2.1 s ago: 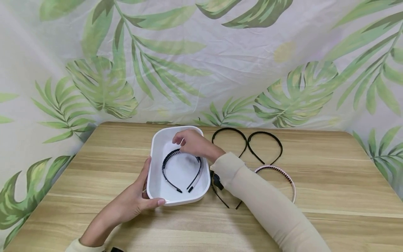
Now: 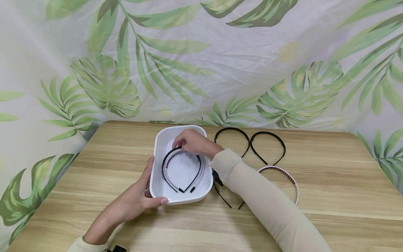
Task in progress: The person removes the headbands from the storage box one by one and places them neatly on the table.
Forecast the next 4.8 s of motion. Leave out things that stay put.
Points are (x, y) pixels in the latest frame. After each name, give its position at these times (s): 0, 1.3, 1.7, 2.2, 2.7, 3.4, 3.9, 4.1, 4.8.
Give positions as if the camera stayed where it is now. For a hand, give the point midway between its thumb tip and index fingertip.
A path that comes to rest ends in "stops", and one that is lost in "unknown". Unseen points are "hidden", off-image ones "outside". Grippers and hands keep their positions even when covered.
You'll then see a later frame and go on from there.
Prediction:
black toothed headband: (182, 167) (189, 163) (196, 160) (208, 157) (227, 153) (257, 153) (275, 152) (280, 152) (293, 151)
right hand: (172, 148) (180, 138) (188, 135) (199, 133) (217, 130) (247, 130) (264, 130) (268, 130) (282, 132)

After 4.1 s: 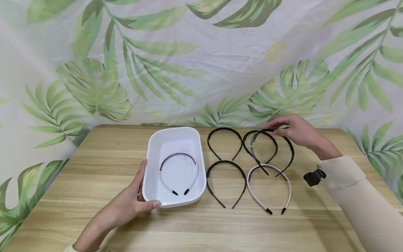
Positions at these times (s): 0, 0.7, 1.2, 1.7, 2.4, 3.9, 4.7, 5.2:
black toothed headband: (272, 150) (285, 149) (294, 150) stops
right hand: (260, 129) (273, 130) (281, 132) (285, 133) (286, 134) (282, 132) (277, 130) (269, 130)

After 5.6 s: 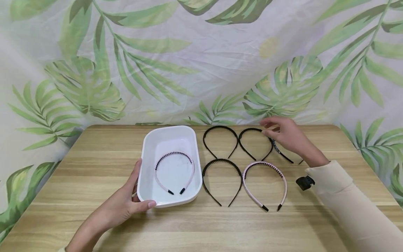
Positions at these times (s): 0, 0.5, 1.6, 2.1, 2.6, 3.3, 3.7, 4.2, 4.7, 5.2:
right hand: (253, 128) (236, 130) (200, 134) (182, 140) (170, 146) (162, 147) (161, 148) (162, 149) (162, 150) (163, 153)

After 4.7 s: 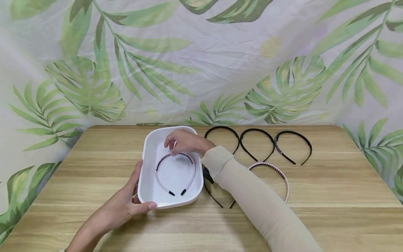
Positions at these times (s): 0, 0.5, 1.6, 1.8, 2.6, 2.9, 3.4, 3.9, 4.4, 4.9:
pink headband with black teeth: (176, 172) (176, 172) (174, 175) (173, 175) (170, 170) (172, 167) (177, 164) (189, 161) (213, 163) (239, 165)
right hand: (163, 151) (164, 154) (165, 154) (164, 154) (161, 148) (163, 145) (167, 141) (178, 138) (199, 139) (224, 142)

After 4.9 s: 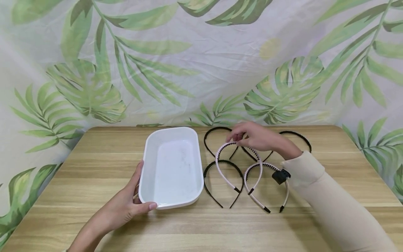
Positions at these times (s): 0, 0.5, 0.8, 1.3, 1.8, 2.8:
pink headband with black teeth: (239, 166) (265, 174) (280, 179) (298, 185) (310, 189) (312, 191)
right hand: (224, 143) (248, 149) (262, 155) (278, 160) (289, 164) (291, 166)

